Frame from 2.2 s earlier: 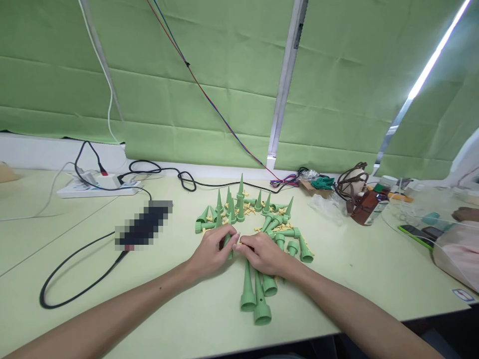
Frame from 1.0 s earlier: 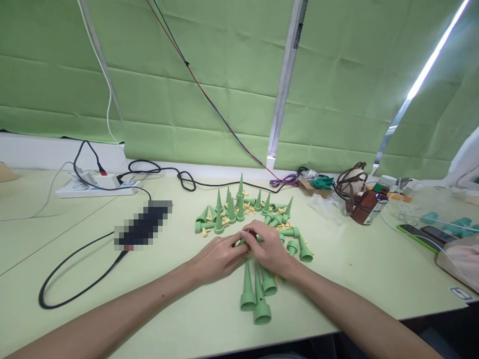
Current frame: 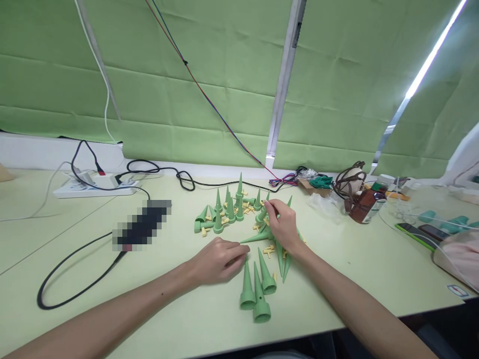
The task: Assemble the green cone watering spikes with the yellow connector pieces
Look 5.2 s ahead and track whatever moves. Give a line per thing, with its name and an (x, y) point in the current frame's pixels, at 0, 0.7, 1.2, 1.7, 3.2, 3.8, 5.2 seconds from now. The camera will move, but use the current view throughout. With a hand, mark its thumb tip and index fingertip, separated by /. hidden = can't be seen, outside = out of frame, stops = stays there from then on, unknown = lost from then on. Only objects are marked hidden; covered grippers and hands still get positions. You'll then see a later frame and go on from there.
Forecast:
green cone watering spike: (261, 215) (256, 215) (255, 214) (250, 210) stops
green cone watering spike: (260, 236) (260, 236) (260, 236) (260, 236) (249, 242) (254, 233) (238, 232)
left hand: (243, 255)/(249, 259) (244, 255)/(249, 260) (243, 255)/(249, 260) (243, 255)/(247, 261) (241, 255)/(246, 261) (241, 255)/(246, 261) (241, 239)/(233, 243)
right hand: (267, 204)/(264, 210) (258, 212)/(257, 203) (258, 216)/(258, 208) (252, 223)/(252, 220) (250, 240)/(247, 244) (250, 223)/(245, 224) (250, 222)/(245, 216)

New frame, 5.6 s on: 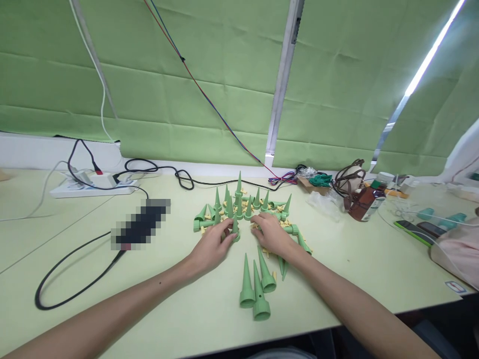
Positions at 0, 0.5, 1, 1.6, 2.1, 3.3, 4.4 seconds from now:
left hand: (237, 232)/(237, 231) (237, 235)/(238, 226) (237, 233)/(237, 223) (237, 232)/(236, 228) (236, 232)/(235, 231) (244, 255)/(242, 265) (242, 241)/(236, 253)
right hand: (254, 228)/(251, 225) (255, 230)/(251, 227) (255, 229)/(251, 227) (255, 229)/(251, 228) (255, 229)/(251, 228) (254, 227)/(251, 232) (242, 231)/(243, 235)

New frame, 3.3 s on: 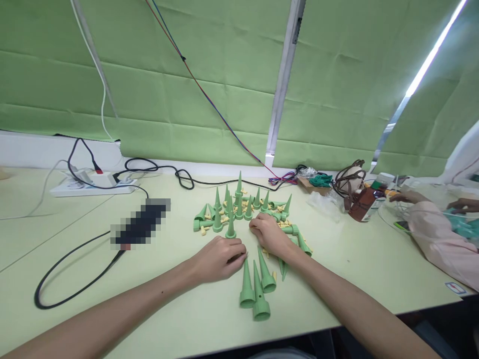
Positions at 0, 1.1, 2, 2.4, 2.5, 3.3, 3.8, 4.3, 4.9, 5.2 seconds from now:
green cone watering spike: (231, 228) (231, 228) (231, 228) (231, 228) (231, 228) (231, 228) (230, 220) (230, 220) (233, 236) (233, 238)
left hand: (244, 255)/(242, 265) (242, 242)/(236, 253) (237, 240)/(238, 250) (237, 239)/(237, 249) (239, 239)/(237, 249) (231, 227)/(232, 210) (232, 232)/(239, 226) (232, 231)/(240, 225) (235, 231)/(238, 218) (237, 232)/(241, 225)
right hand: (254, 227)/(250, 232) (242, 232)/(243, 235) (240, 233)/(247, 242) (241, 233)/(252, 245) (243, 231)/(252, 244) (246, 227)/(257, 240) (245, 229)/(257, 242) (244, 230)/(257, 243) (242, 234)/(254, 245) (240, 235)/(251, 247)

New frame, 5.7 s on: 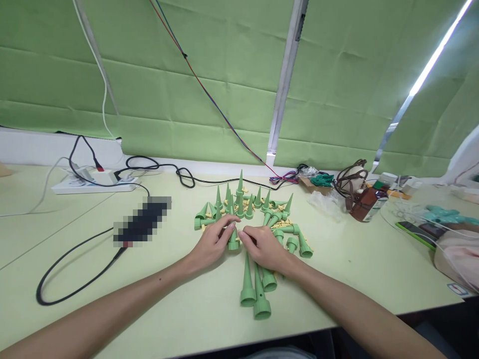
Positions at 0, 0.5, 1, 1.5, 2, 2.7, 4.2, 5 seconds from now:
green cone watering spike: (234, 238) (234, 239) (235, 240) (235, 241) (234, 237) (234, 228) (239, 233) (241, 232)
left hand: (234, 224)/(240, 223) (233, 225)/(239, 223) (235, 226)/(239, 226) (236, 228)/(239, 227) (234, 225)/(233, 210) (224, 217)/(234, 226) (240, 233)/(240, 218) (240, 239)/(238, 218)
right hand: (241, 233)/(252, 245) (241, 233)/(253, 245) (241, 233)/(253, 246) (241, 233)/(250, 246) (242, 230)/(250, 243) (244, 226)/(253, 239) (247, 222)/(254, 240) (247, 221)/(254, 243)

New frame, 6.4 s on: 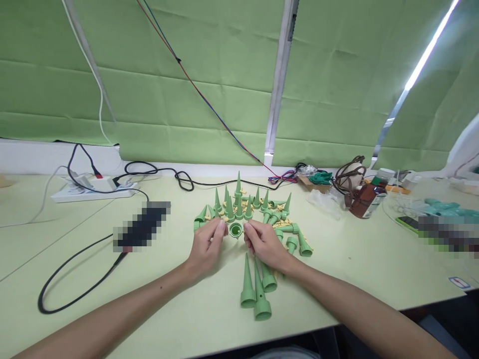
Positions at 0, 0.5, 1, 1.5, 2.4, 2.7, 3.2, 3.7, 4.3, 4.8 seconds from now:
left hand: (223, 224)/(223, 238) (229, 224)/(221, 246) (233, 230)/(225, 241) (234, 232)/(228, 239) (235, 232)/(231, 237) (236, 232)/(231, 237) (235, 232)/(231, 236) (235, 231)/(231, 236) (237, 236)/(240, 235) (240, 239)/(237, 243)
right hand: (244, 224)/(248, 244) (241, 231)/(244, 247) (241, 231)/(245, 244) (240, 232)/(245, 244) (241, 231)/(245, 243) (241, 232)/(245, 242) (240, 233)/(245, 244) (241, 231)/(244, 243) (245, 226)/(254, 245) (245, 227)/(255, 247)

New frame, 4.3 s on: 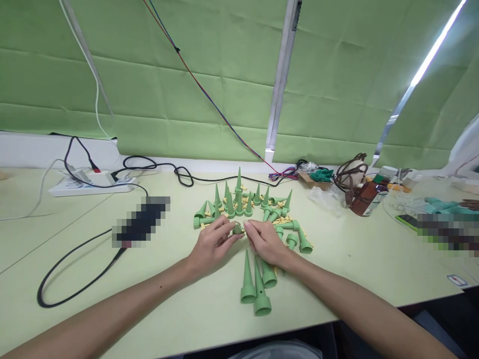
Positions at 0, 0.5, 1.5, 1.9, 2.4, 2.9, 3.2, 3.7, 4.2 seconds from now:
green cone watering spike: (237, 228) (238, 230) (242, 234) (238, 242) (239, 238) (231, 230) (234, 241) (235, 233) (239, 225)
left hand: (237, 233)/(240, 232) (240, 235)/(237, 240) (231, 232)/(233, 251) (236, 236)/(225, 253) (237, 235)/(224, 248) (238, 236)/(228, 245) (235, 238)/(238, 247) (238, 236)/(243, 229) (229, 225)/(229, 242)
right hand: (245, 222)/(254, 241) (245, 223)/(255, 243) (248, 220)/(252, 238) (244, 227)/(249, 241) (245, 226)/(245, 236) (241, 232)/(246, 242) (242, 230)/(250, 244) (245, 224)/(250, 239) (250, 220)/(253, 235)

